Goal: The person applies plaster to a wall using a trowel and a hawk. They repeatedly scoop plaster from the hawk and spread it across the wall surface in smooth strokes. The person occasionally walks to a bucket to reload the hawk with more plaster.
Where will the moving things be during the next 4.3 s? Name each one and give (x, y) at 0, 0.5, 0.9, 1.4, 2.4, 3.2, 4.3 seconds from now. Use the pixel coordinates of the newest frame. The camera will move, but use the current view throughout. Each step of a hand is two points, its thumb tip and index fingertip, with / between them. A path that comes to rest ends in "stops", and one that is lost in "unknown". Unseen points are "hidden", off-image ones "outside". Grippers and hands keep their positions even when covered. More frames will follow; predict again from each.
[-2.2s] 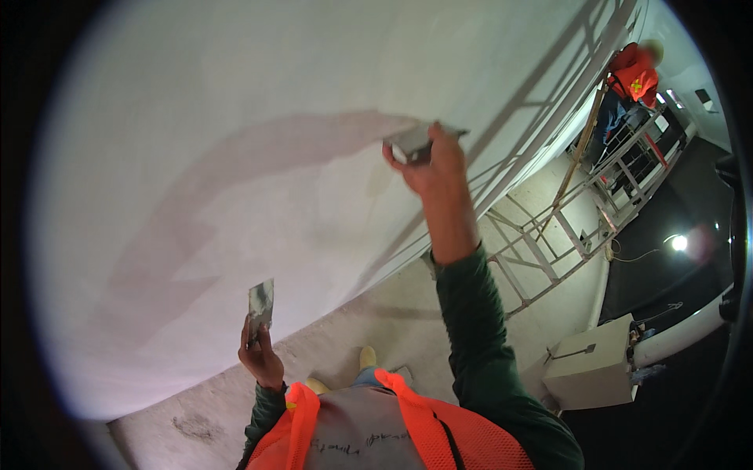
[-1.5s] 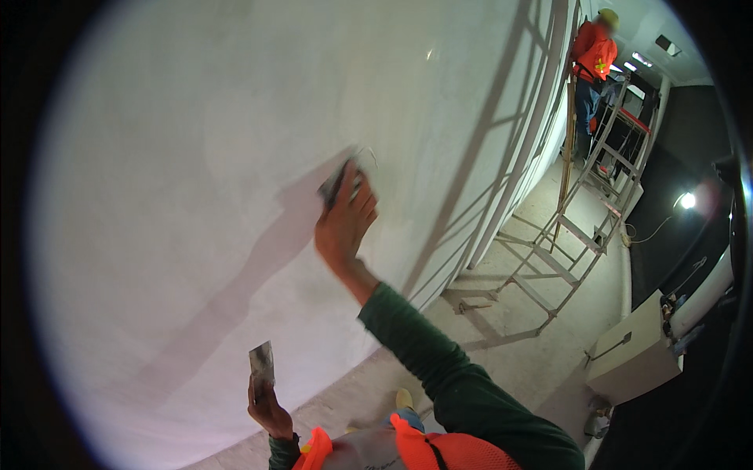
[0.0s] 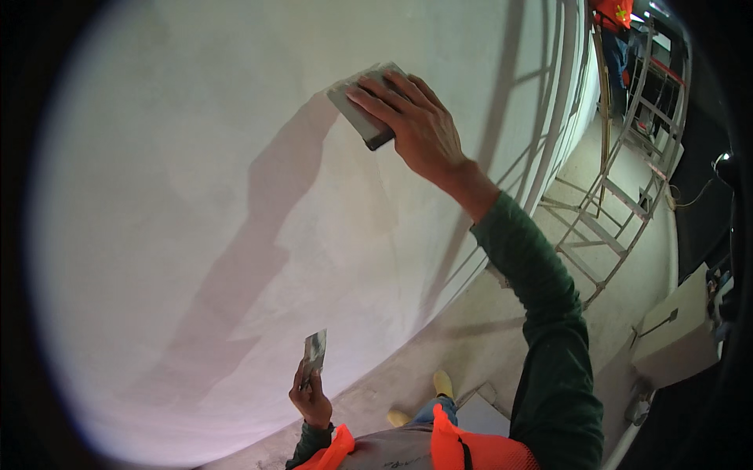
metal scraper blade with black grip: (369, 106) (398, 212) (398, 283) (411, 304) (435, 154) (400, 272) (378, 254)
plaster-loaded metal scraper blade (hawk): (313, 357) (307, 360) (339, 339) (375, 324) (319, 349) (293, 357) (289, 359)
left hand: (314, 372)/(305, 359) (310, 374)/(301, 362) (336, 356)/(329, 343) (369, 337)/(369, 327) (321, 365)/(315, 353) (295, 373)/(289, 362) (294, 374)/(289, 365)
right hand: (393, 117)/(360, 97) (399, 222)/(386, 207) (394, 292)/(393, 276) (415, 307)/(400, 296) (436, 162)/(436, 161) (390, 272)/(392, 265) (372, 271)/(391, 250)

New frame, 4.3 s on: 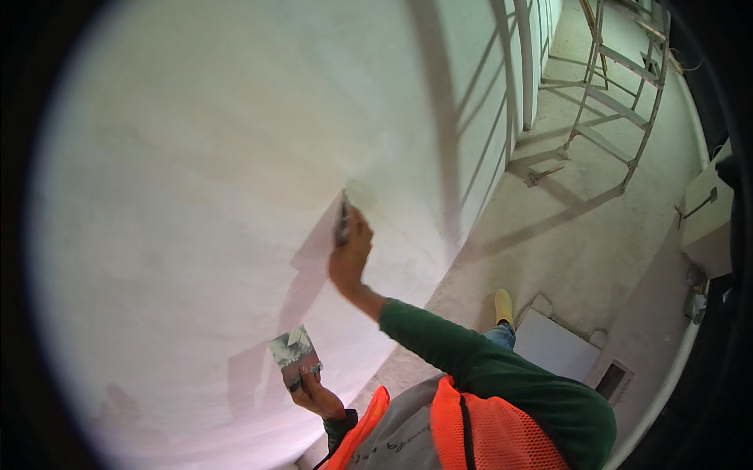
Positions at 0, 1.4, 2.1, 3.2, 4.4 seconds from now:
metal scraper blade with black grip: (342, 217) (386, 218) (282, 196) (349, 236) (398, 150)
plaster-loaded metal scraper blade (hawk): (294, 356) (296, 354) (300, 347) (304, 350) (316, 341)
left hand: (302, 370)/(296, 361) (303, 367)/(298, 359) (308, 363)/(299, 351) (311, 365)/(306, 356) (327, 354)/(315, 343)
right hand: (345, 237)/(355, 208) (367, 225)/(374, 211) (291, 209)/(298, 182) (354, 242)/(359, 223) (392, 166)/(403, 140)

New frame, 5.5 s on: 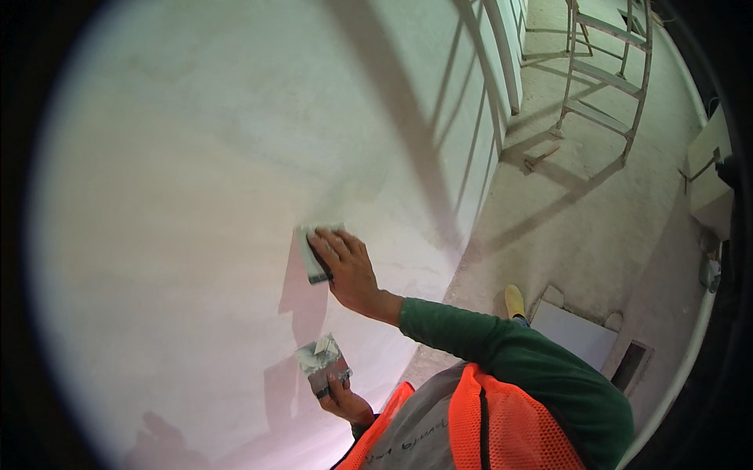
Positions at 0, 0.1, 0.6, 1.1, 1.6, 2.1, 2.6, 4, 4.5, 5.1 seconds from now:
metal scraper blade with black grip: (318, 251) (328, 273) (337, 264) (290, 253) (346, 229) (359, 217) (386, 257) (334, 290) (421, 256) (449, 280)
plaster-loaded metal scraper blade (hawk): (322, 364) (324, 363) (324, 363) (326, 359) (323, 362) (322, 362) (328, 362) (335, 352) (390, 295) (427, 312)
left hand: (332, 378)/(320, 369) (333, 376)/(319, 367) (333, 377)/(321, 367) (332, 372)/(325, 363) (329, 374)/(321, 367) (332, 374)/(318, 365) (333, 375)/(321, 368) (342, 368)/(331, 359) (387, 312)/(384, 299) (419, 337)/(420, 317)
right hand: (338, 266)/(317, 234) (350, 278)/(328, 250) (346, 264)/(349, 236) (309, 259)/(304, 236) (345, 252)/(353, 220) (350, 225)/(347, 225) (380, 259)/(377, 257) (332, 294)/(326, 290) (425, 260)/(408, 259) (453, 267)/(440, 271)

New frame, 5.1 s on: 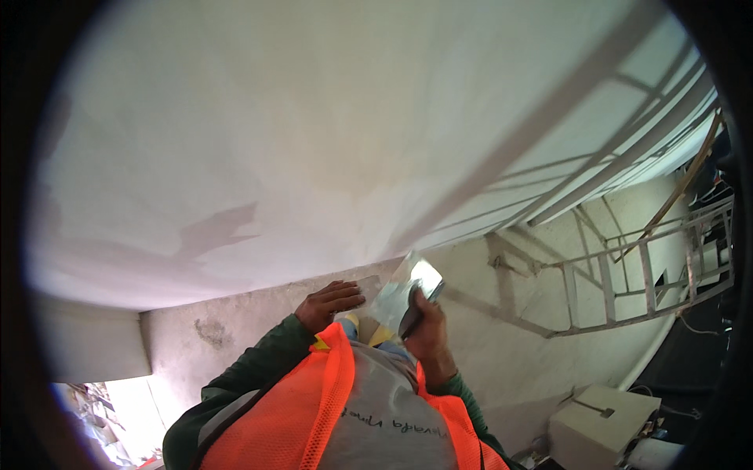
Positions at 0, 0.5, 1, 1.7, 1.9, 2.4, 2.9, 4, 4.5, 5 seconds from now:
metal scraper blade with black grip: (407, 294) (359, 261) (335, 234) (355, 227) (358, 212) (320, 231) (341, 249) (471, 376) (511, 352) (591, 349)
plaster-loaded metal scraper blade (hawk): (362, 294) (119, 170) (100, 179) (98, 179) (100, 177) (114, 182) (111, 190) (353, 296) (496, 311) (586, 300)
left hand: (337, 303)/(355, 292) (123, 196)/(121, 171) (106, 204)/(92, 166) (113, 200)/(96, 173) (114, 200)/(97, 169) (120, 196)/(109, 178) (120, 201)/(106, 181) (330, 305)/(336, 299) (488, 322)/(491, 310) (582, 299)/(581, 300)
right hand: (421, 290)/(407, 280) (354, 265)/(354, 263) (333, 238)/(345, 231) (356, 224)/(347, 222) (350, 213)/(348, 209) (308, 241)/(324, 222) (342, 248)/(338, 242) (472, 377)/(469, 372) (519, 358)/(516, 349) (595, 355)/(590, 348)

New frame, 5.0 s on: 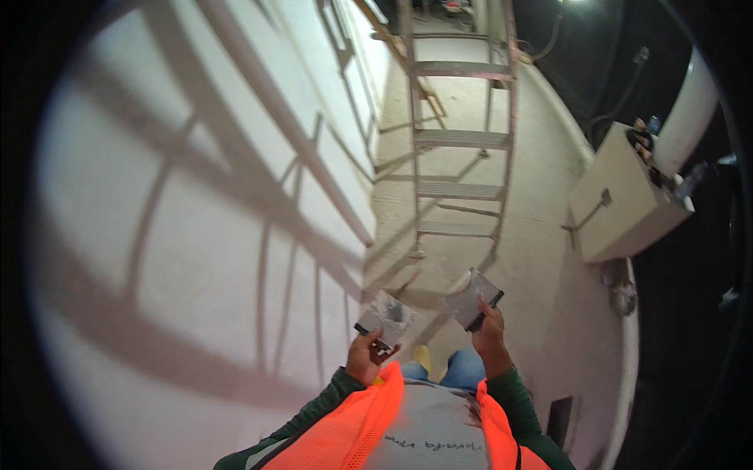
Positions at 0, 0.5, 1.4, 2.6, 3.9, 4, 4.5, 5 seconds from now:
metal scraper blade with black grip: (473, 298) (520, 195) (536, 149) hidden (529, 240) (525, 242) (508, 256) (490, 273)
plaster-loaded metal scraper blade (hawk): (385, 320) (480, 215) (487, 128) (527, 169) (588, 341) (589, 340) (567, 329) (577, 324)
left hand: (376, 330)/(382, 326) (480, 228)/(483, 223) (495, 137)/(485, 130) (538, 170)/(529, 168) (595, 329)/(585, 333) (595, 329)/(585, 332) (578, 316)/(566, 323) (581, 310)/(577, 319)
right hand: (482, 299)/(476, 294) (525, 198)/(518, 190) (539, 141)/(533, 144) (525, 123)/(521, 129) (530, 237)/(520, 242) (524, 238)/(514, 243) (508, 253)/(499, 257) (487, 273)/(482, 278)

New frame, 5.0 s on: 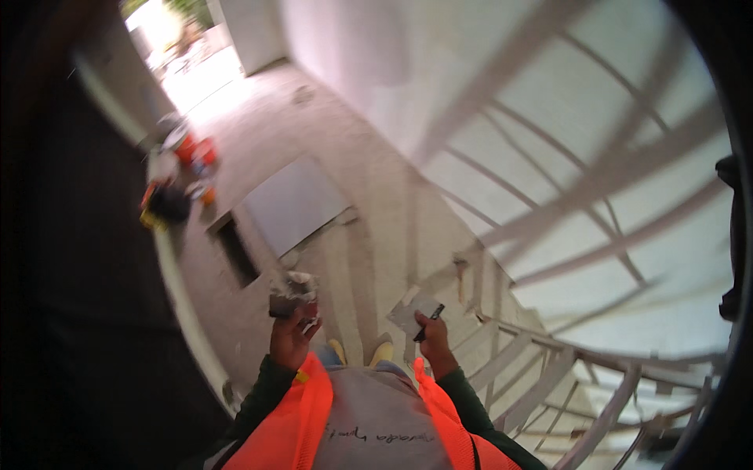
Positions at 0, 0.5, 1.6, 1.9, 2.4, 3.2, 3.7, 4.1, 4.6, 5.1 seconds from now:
metal scraper blade with black grip: (415, 315) (421, 289) (367, 198) (313, 174) (314, 160) (245, 94) (224, 95) (220, 87) (216, 88) (237, 79)
plaster-loaded metal scraper blade (hawk): (293, 296) (274, 307) (208, 215) (188, 204) (159, 163) hidden hidden (155, 118) (167, 114) (164, 102)
left hand: (297, 313)/(296, 303) (285, 319)/(278, 310) (214, 220)/(213, 219) (191, 206)/(192, 207) (161, 165)/(162, 166) (171, 108)/(173, 110) (162, 108)/(164, 110) (159, 115)/(160, 117) (172, 110)/(173, 113) (169, 98)/(170, 102)
right hand: (419, 310)/(418, 306) (418, 289)/(422, 284) (363, 194)/(367, 194) (313, 171)/(315, 169) (311, 165)/(315, 164) (244, 91)/(247, 92) (223, 93)/(226, 95) (218, 87)/(221, 87) (215, 86)/(218, 88) (235, 77)/(239, 79)

